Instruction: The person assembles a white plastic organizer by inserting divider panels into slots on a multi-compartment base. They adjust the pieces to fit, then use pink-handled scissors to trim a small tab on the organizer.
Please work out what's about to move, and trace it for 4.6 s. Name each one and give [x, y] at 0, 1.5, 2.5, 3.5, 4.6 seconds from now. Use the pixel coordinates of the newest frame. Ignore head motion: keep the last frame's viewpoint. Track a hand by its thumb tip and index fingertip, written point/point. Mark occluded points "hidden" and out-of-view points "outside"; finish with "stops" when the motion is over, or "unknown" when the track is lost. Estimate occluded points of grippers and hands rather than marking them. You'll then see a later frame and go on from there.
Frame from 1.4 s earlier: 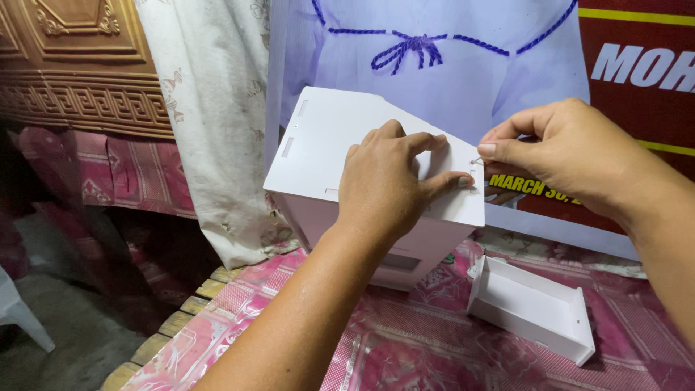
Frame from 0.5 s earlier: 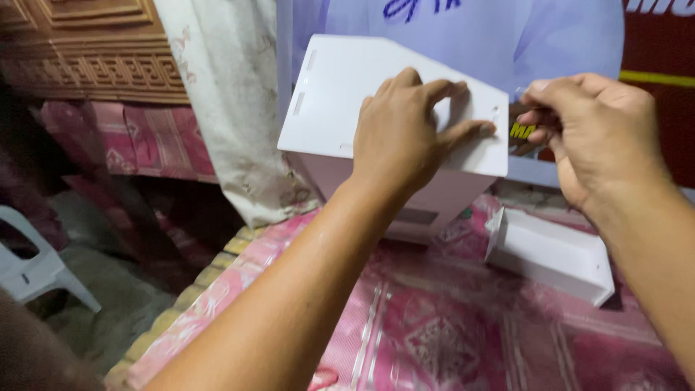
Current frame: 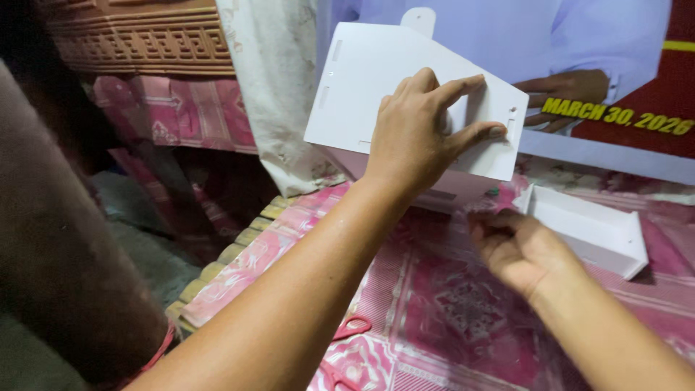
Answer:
pink-handled scissors: [335, 353] [336, 355] [460, 66] [459, 40] [447, 50]
left hand: [501, 132]/[476, 80] [487, 140]/[460, 78] [489, 30]/[491, 52] [476, 20]/[472, 33] [468, 19]/[461, 48]
right hand: [493, 212]/[486, 207] [377, 341]/[385, 328] [527, 1]/[517, 28] [582, 62]/[568, 60] outside

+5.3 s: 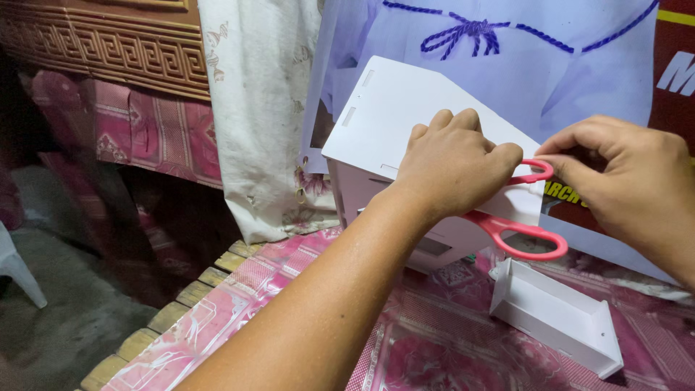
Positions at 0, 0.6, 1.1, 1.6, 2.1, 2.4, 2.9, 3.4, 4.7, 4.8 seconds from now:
pink-handled scissors: [500, 212] [497, 213] [501, 211] [500, 212] [501, 213] [500, 215] [502, 216] [499, 213] [528, 153] [531, 158]
small metal screw: hidden [539, 157] [543, 155] [548, 154] [549, 155] [553, 156] [560, 158] [555, 155] hidden hidden
left hand: [509, 151]/[483, 173] [511, 154]/[488, 171] [512, 150]/[491, 169] [513, 151]/[489, 171] [514, 154]/[490, 173] [517, 157]/[492, 176] [517, 163]/[501, 182] [518, 157]/[499, 175] [537, 101]/[534, 120] [544, 97]/[537, 122]
right hand: [548, 159]/[545, 152] [546, 159]/[544, 155] [553, 163]/[542, 148] [545, 168]/[545, 149] [540, 169]/[548, 151] [547, 164]/[555, 158] [560, 166]/[556, 152] [561, 166]/[555, 152] [553, 157]/[517, 170] [529, 159]/[512, 170]

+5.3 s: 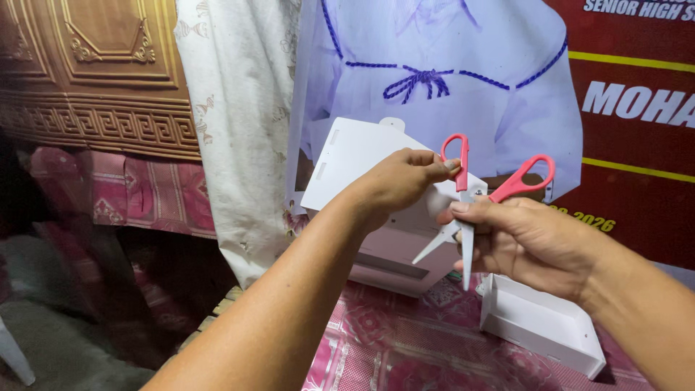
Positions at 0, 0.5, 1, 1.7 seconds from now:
pink-handled scissors: [474, 206] [472, 205] [520, 187] [549, 153]
left hand: [460, 162]/[458, 181] [463, 161]/[460, 180] [460, 208]/[455, 214] [466, 208]/[448, 176]
right hand: [469, 205]/[454, 216] [460, 193]/[430, 212] [506, 193]/[475, 191] [529, 163]/[510, 171]

